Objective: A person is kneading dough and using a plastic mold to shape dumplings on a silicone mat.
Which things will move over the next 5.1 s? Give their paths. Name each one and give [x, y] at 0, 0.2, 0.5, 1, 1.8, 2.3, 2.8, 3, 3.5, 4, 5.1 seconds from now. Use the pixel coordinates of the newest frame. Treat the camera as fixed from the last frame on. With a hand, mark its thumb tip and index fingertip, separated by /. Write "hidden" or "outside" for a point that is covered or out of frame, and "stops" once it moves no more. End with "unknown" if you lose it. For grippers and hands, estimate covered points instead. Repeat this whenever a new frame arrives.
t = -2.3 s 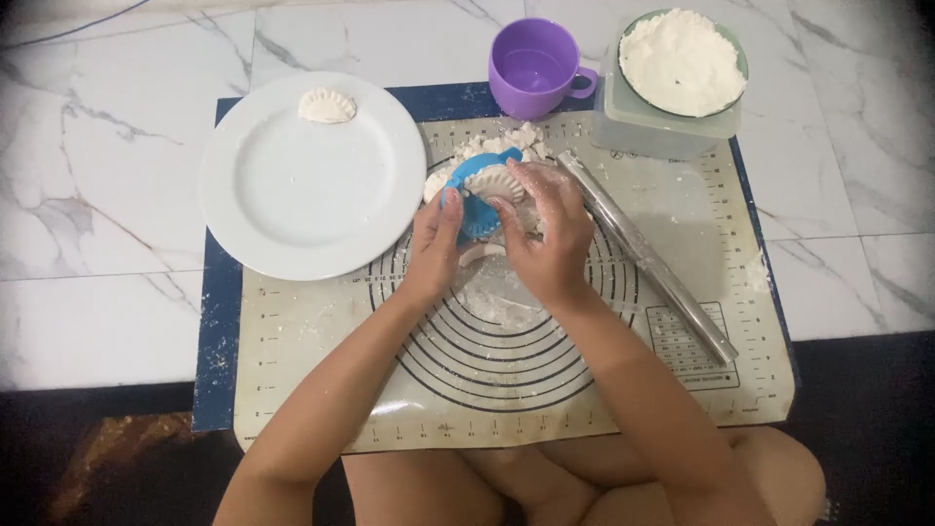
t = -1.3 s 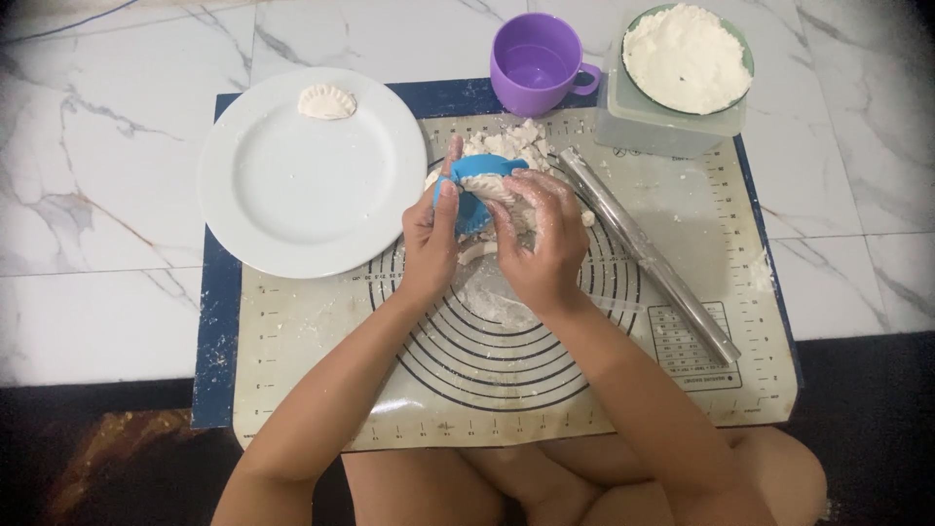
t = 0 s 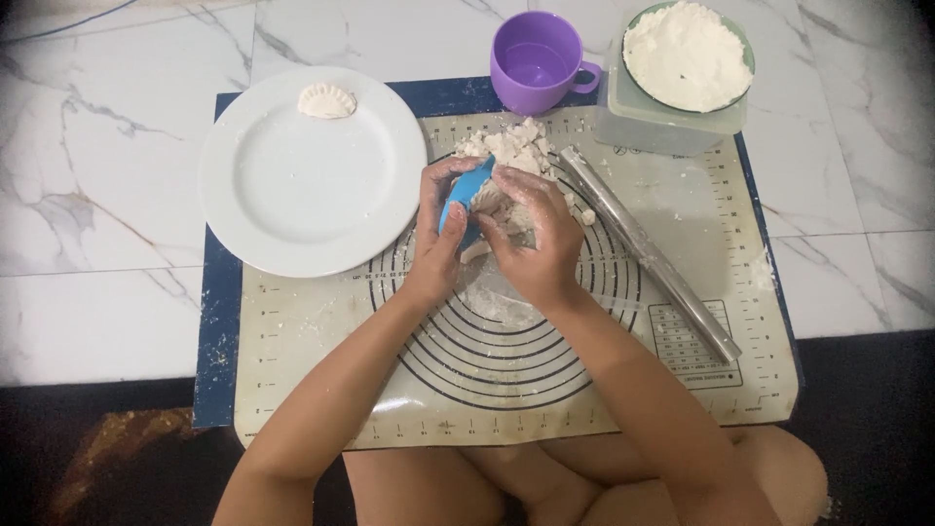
blue plastic dumpling mold: [466, 197] [468, 198] [468, 198] [473, 205] [475, 212] [449, 197] [405, 189] [453, 207] [243, 193] [236, 192] [431, 202]
white crimped dumpling: [494, 199] [495, 200] [495, 201] [498, 202] [502, 201] [479, 176] [493, 164] [518, 178] [456, 172] [322, 125] [314, 117]
clear plastic knife: [533, 289] [533, 289] [533, 289] [533, 289] [533, 289] [533, 289] [533, 289] [533, 289] [533, 289] hidden [526, 318]
left hand: [452, 201]/[470, 168] [456, 201]/[474, 169] [460, 206]/[478, 171] [445, 198]/[475, 166] [453, 203]/[487, 171] [408, 183]/[441, 150] [403, 202]/[377, 152] [482, 237]/[455, 187] [224, 216]/[185, 191] [215, 205]/[181, 195] [394, 191]/[428, 154]
right hand: [475, 214]/[496, 182] [475, 213]/[497, 181] [475, 212]/[493, 174] [475, 211]/[495, 173] [491, 207]/[491, 168] [479, 208]/[497, 178] [509, 193]/[509, 165] [516, 190]/[518, 157] [457, 174]/[461, 136] [338, 134]/[335, 120] [519, 317]/[529, 288]

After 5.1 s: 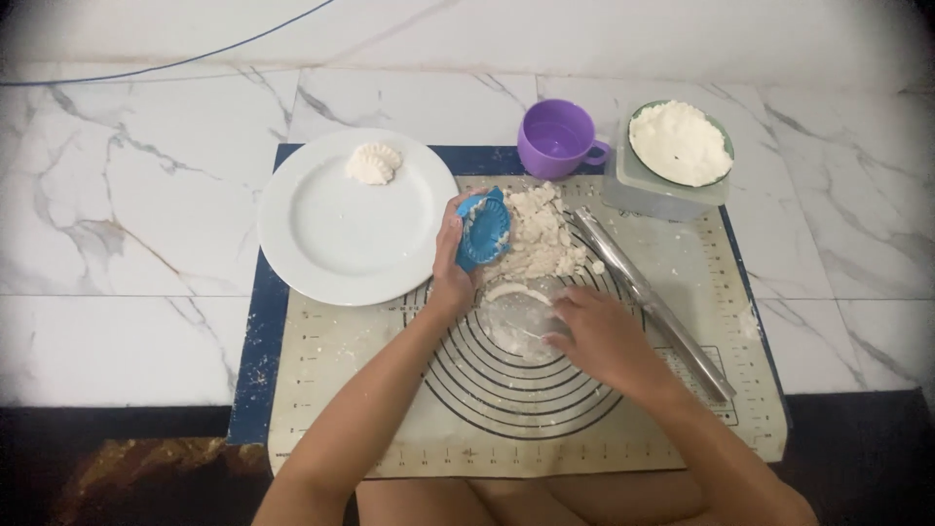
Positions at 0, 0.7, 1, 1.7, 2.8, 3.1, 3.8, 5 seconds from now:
blue plastic dumpling mold: [482, 229] [508, 231] [518, 231] [524, 253] [500, 230] [510, 235] [509, 235] [503, 229]
clear plastic knife: [562, 330] [588, 255] [592, 248] [581, 238] stops
left hand: [454, 218]/[480, 191] [482, 219]/[509, 196] [504, 211]/[526, 196] [504, 228]/[539, 223] [478, 207]/[511, 196] [501, 222]/[528, 210] [501, 222]/[527, 209] [539, 246]/[507, 189]
right hand: [549, 335]/[554, 311] [549, 226]/[557, 217] [548, 230]/[549, 216] [560, 227]/[543, 222] [539, 233]/[559, 225] [536, 228]/[549, 219] [541, 231]/[550, 228] [541, 228]/[526, 212]

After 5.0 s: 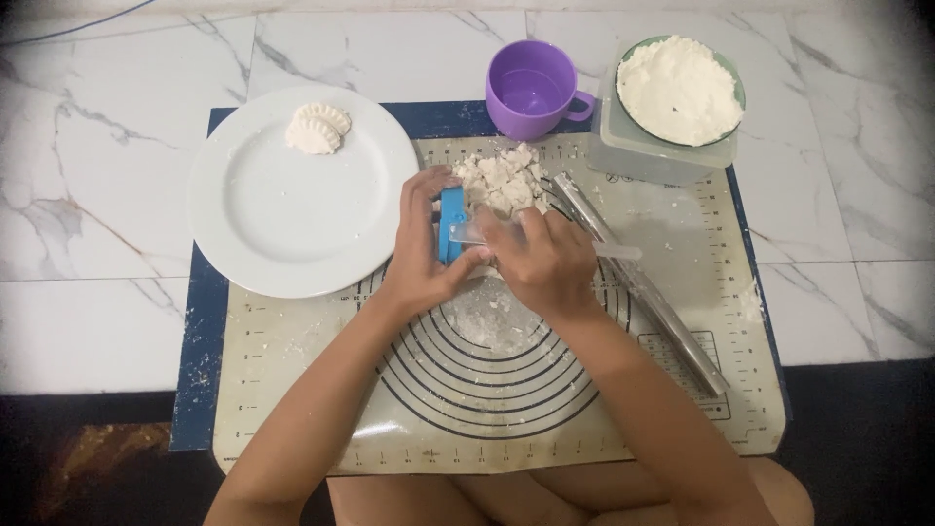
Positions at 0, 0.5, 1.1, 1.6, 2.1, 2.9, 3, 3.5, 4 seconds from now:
left hand: [494, 246]/[458, 176] [408, 222]/[464, 182] [425, 223]/[481, 189] [434, 219]/[480, 185] [445, 228]/[475, 190] [434, 224]/[477, 187] [439, 229]/[476, 190] [436, 227]/[467, 181] [437, 230]/[474, 190]
right hand: [496, 223]/[480, 203] [495, 229]/[500, 217] [485, 227]/[494, 227] [487, 228]/[502, 236] [492, 224]/[503, 226] [498, 211]/[509, 227] [497, 212]/[505, 227] [492, 224]/[503, 238] [492, 215]/[510, 231]

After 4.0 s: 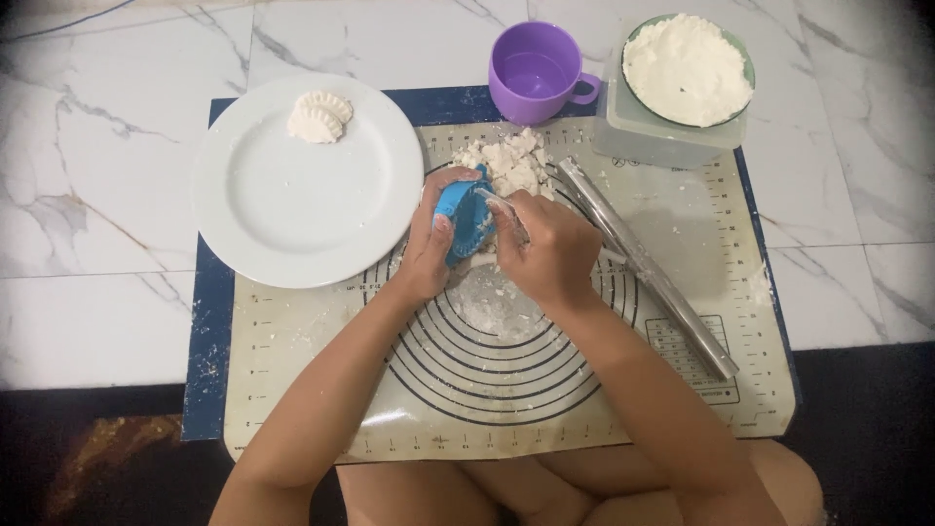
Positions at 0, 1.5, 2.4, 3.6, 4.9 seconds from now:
blue plastic dumpling mold: [465, 216] [463, 217] [448, 229] [428, 216] [435, 215]
clear plastic knife: [546, 228] [542, 227] [539, 241] [526, 240] [537, 244]
left hand: [438, 220]/[476, 178] [426, 215]/[480, 174] [459, 256]/[471, 193] [413, 238]/[445, 177] [434, 247]/[449, 187]
right hand: [494, 204]/[512, 219] [485, 205]/[508, 226] [495, 219]/[498, 228] [480, 225]/[498, 260] [476, 238]/[496, 238]

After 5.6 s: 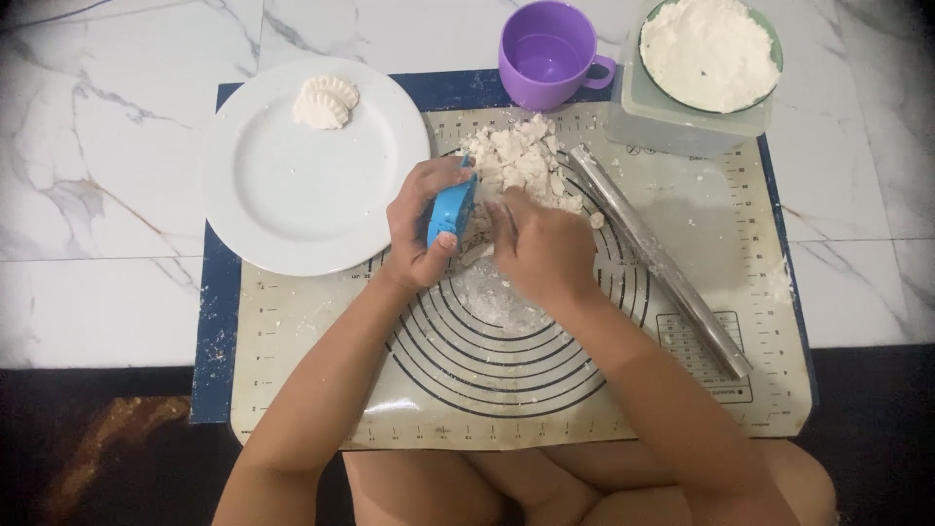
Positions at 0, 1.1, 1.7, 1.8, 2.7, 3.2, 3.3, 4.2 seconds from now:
blue plastic dumpling mold: [453, 207] [441, 192] [446, 194] [450, 198] [456, 193] [454, 199] stops
clear plastic knife: [545, 232] [545, 222] [560, 216] stops
left hand: [452, 240]/[466, 178] [396, 191]/[436, 149] [426, 195]/[455, 144] [433, 201]/[461, 149] [454, 212]/[476, 154] [448, 209]/[472, 154] [449, 212]/[471, 157] [456, 213]/[476, 159]
right hand: [498, 201]/[509, 219] [485, 207]/[511, 219] [495, 207]/[520, 211] [494, 208]/[519, 211] [487, 222]/[512, 211] [487, 221]/[515, 207] [490, 217]/[518, 203] [492, 215]/[513, 199]

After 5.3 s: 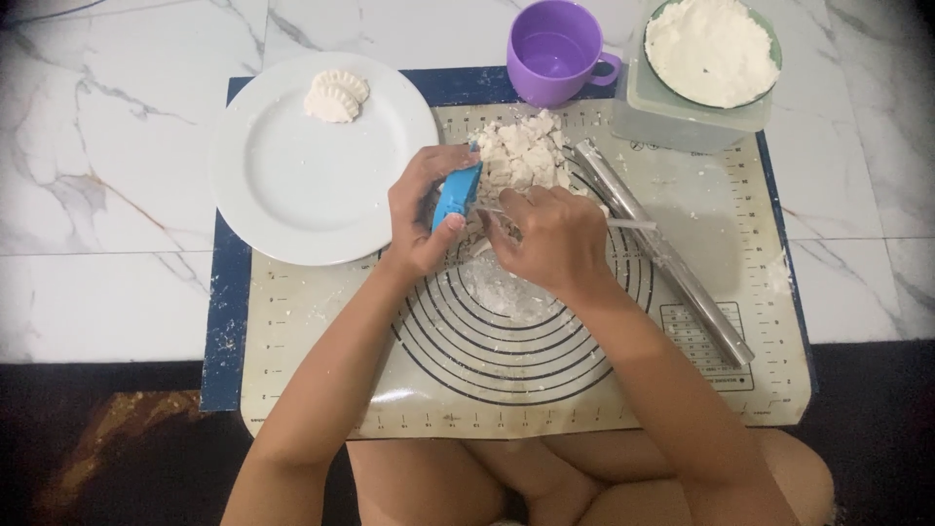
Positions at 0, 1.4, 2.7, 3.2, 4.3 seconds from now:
clear plastic knife: [561, 218] [522, 226] [555, 226] [567, 210] [560, 210]
left hand: [461, 219]/[473, 160] [438, 194]/[492, 162] [442, 203]/[488, 154] [425, 193]/[464, 141] [443, 162]/[488, 149]
right hand: [489, 218]/[510, 206] [481, 207]/[496, 218] [488, 207]/[508, 219] [508, 195]/[522, 210] [513, 199]/[504, 216]

